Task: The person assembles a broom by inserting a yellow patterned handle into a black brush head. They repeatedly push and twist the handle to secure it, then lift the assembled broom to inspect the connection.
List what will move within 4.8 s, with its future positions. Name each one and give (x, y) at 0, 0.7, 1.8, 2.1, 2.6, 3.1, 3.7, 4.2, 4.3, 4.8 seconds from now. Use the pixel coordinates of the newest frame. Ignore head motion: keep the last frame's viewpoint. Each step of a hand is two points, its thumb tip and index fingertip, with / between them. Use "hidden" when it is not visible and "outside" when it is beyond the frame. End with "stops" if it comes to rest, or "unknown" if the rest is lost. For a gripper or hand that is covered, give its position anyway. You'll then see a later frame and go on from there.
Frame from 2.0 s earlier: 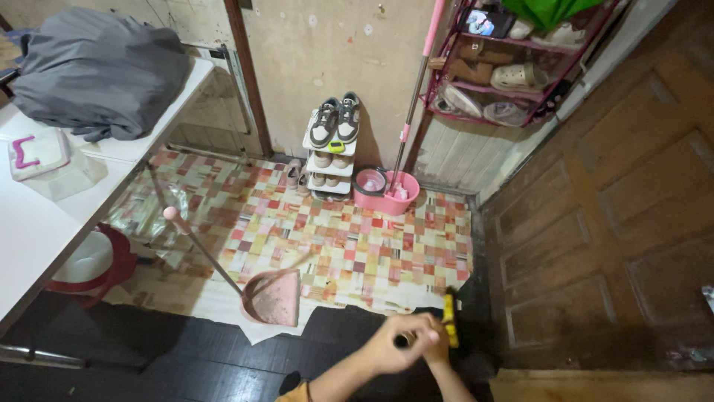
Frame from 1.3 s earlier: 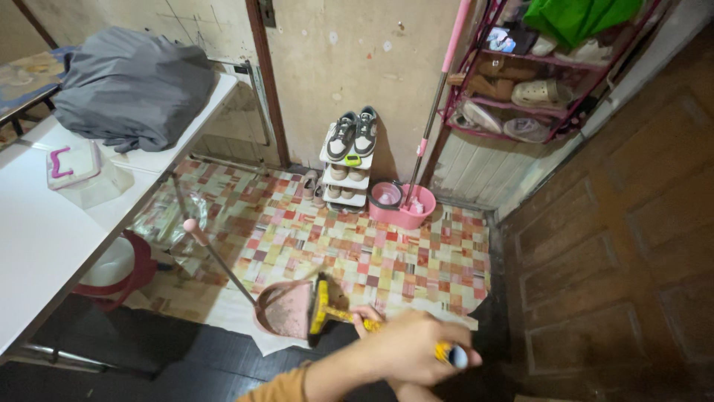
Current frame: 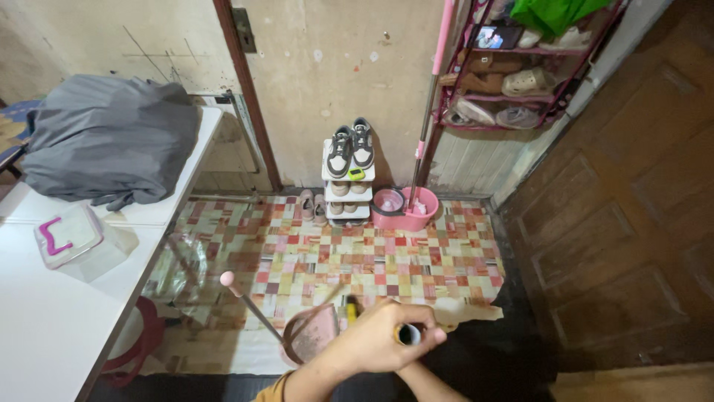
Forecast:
yellow broom with patterned handle: (382, 323) (432, 328) (455, 298) (459, 298) (454, 329) (383, 341) (398, 346) (437, 375) (426, 361) (408, 330)
left hand: (439, 341)/(426, 343) (425, 319)/(421, 324) (509, 289)/(500, 288) (451, 279)/(447, 288) (454, 322)/(449, 330) (426, 349)/(417, 347) (378, 347)/(374, 353) (418, 387)/(417, 389) (415, 371)/(411, 373) (457, 336)/(450, 333)
right hand: (361, 330)/(355, 322) (420, 332)/(421, 325) (431, 298)/(423, 292) (448, 310)/(442, 301) (432, 329)/(433, 330) (378, 323)/(363, 318) (397, 349)/(393, 340) (423, 367)/(420, 361) (412, 356)/(412, 351) (407, 316)/(393, 316)

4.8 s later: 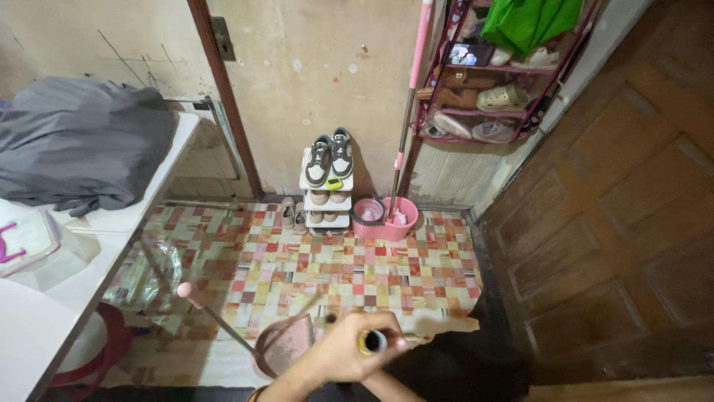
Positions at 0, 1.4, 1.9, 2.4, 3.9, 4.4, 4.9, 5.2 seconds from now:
yellow broom with patterned handle: (368, 341) (435, 342) (448, 340) (465, 359) (427, 354) (441, 356) (368, 342) (339, 339)
left hand: (403, 348)/(398, 345) (490, 375)/(484, 370) (489, 365)/(480, 361) (470, 367)/(466, 367) (421, 363)/(419, 364) (441, 355)/(438, 358) (411, 374)/(407, 369) (362, 377)/(360, 367)
right hand: (375, 327)/(362, 326) (413, 359)/(398, 347) (418, 355)/(411, 336) (438, 366)/(436, 355) (414, 359)/(413, 344) (420, 373)/(419, 365) (356, 358)/(349, 358) (326, 355)/(323, 352)

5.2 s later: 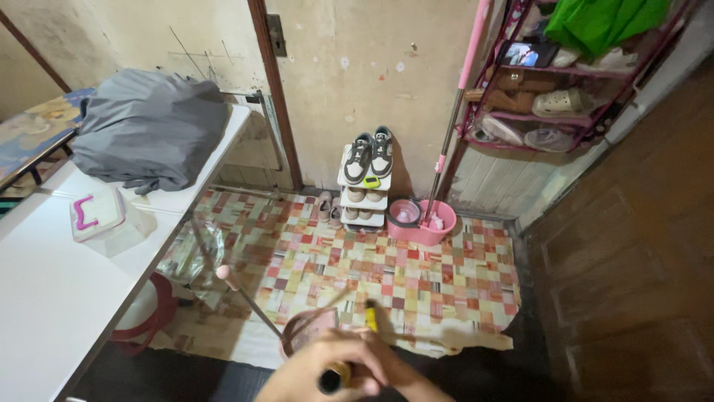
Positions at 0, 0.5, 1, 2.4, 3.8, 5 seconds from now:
yellow broom with patterned handle: (355, 346) (423, 369) (408, 357) (425, 355) (293, 375) (319, 374)
left hand: (373, 392)/(372, 381) (409, 380)/(408, 380) (414, 358)/(414, 363) (419, 368)/(419, 370) outside/(254, 394) outside/(305, 399)
right hand: (342, 359)/(339, 355) (415, 374)/(413, 357) (396, 370)/(392, 360) (410, 361)/(407, 345) (299, 378)/(299, 348) (307, 379)/(311, 372)

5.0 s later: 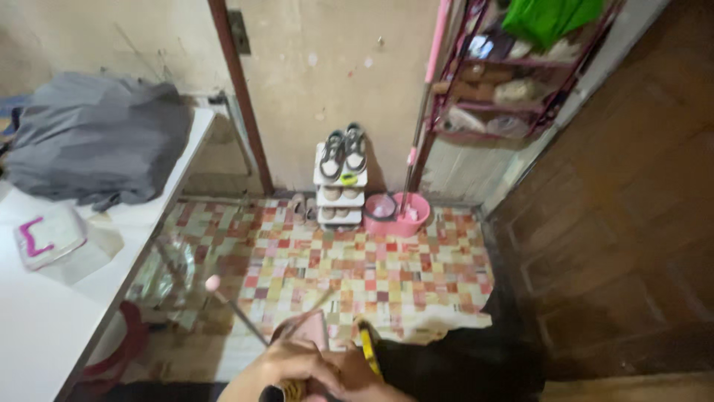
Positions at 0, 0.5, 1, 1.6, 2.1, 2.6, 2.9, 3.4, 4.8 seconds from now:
yellow broom with patterned handle: (332, 366) (458, 349) (457, 344) (443, 333) (497, 341) (439, 354) (376, 364) (341, 371) (332, 362)
left hand: (324, 397)/(333, 388) (453, 364)/(453, 363) (479, 352)/(478, 354) (534, 386)/(540, 374) (533, 371)/(533, 371) (465, 365)/(467, 364) (411, 399)/(411, 395) outside outside
right hand: (316, 375)/(318, 368) (439, 351)/(437, 341) (431, 358)/(428, 354) (426, 368)/(417, 359) (467, 349)/(463, 338) (418, 358)/(420, 354) (358, 370)/(353, 363) (333, 376)/(330, 357) (313, 390)/(309, 376)

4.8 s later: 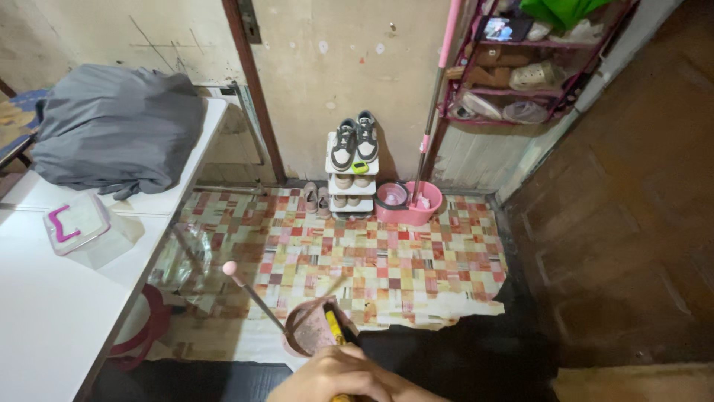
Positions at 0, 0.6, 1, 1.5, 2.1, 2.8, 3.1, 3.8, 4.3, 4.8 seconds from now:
yellow broom with patterned handle: (340, 352) (483, 364) (469, 358) (383, 372) (343, 381) (391, 383) (343, 361) (365, 372) (484, 365) (449, 350)
left hand: outside/(376, 399) (487, 382)/(491, 384) (472, 371)/(475, 376) outside outside (375, 400)/(377, 399) (336, 375)/(340, 376) outside (489, 387)/(493, 386) (533, 397)/(545, 384)
right hand: (321, 378)/(318, 364) (459, 374)/(456, 361) (453, 369)/(453, 362) (368, 380)/(372, 374) (333, 383)/(340, 382) (381, 384)/(384, 377) (336, 363)/(339, 362) (351, 371)/(352, 363) (462, 375)/(460, 363) (420, 358)/(413, 357)

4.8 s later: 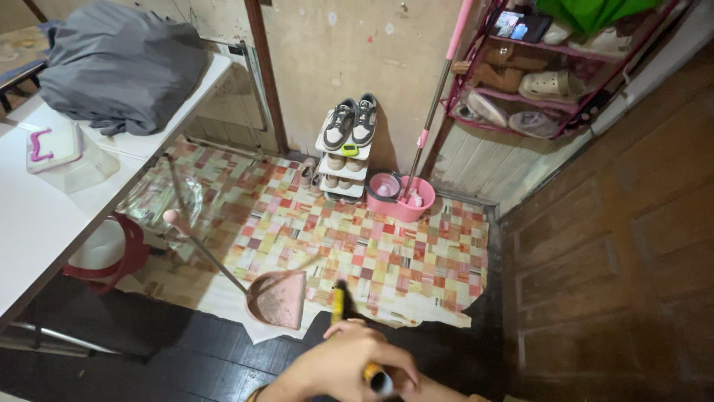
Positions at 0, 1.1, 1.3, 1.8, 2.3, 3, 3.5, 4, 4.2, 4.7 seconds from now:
yellow broom with patterned handle: (353, 335) (371, 351) (318, 339) (206, 324) (305, 353) (245, 320) (296, 299) (400, 351) (393, 355) (291, 327)
left hand: (392, 394)/(409, 384) (364, 367)/(369, 370) (304, 366)/(307, 365) (141, 373)/(147, 369) (260, 368)/(263, 367) (196, 353)/(200, 354) (265, 385)/(273, 380) (377, 367)/(384, 371) (380, 366)/(387, 370) (266, 350)/(271, 356)
right hand: (337, 339)/(333, 337) (363, 352)/(364, 350) (315, 341)/(316, 337) (219, 330)/(222, 324) (317, 357)/(322, 341) (255, 327)/(258, 329) (273, 342)/(277, 334) (388, 359)/(391, 344) (385, 359)/(388, 349) (288, 335)/(296, 331)

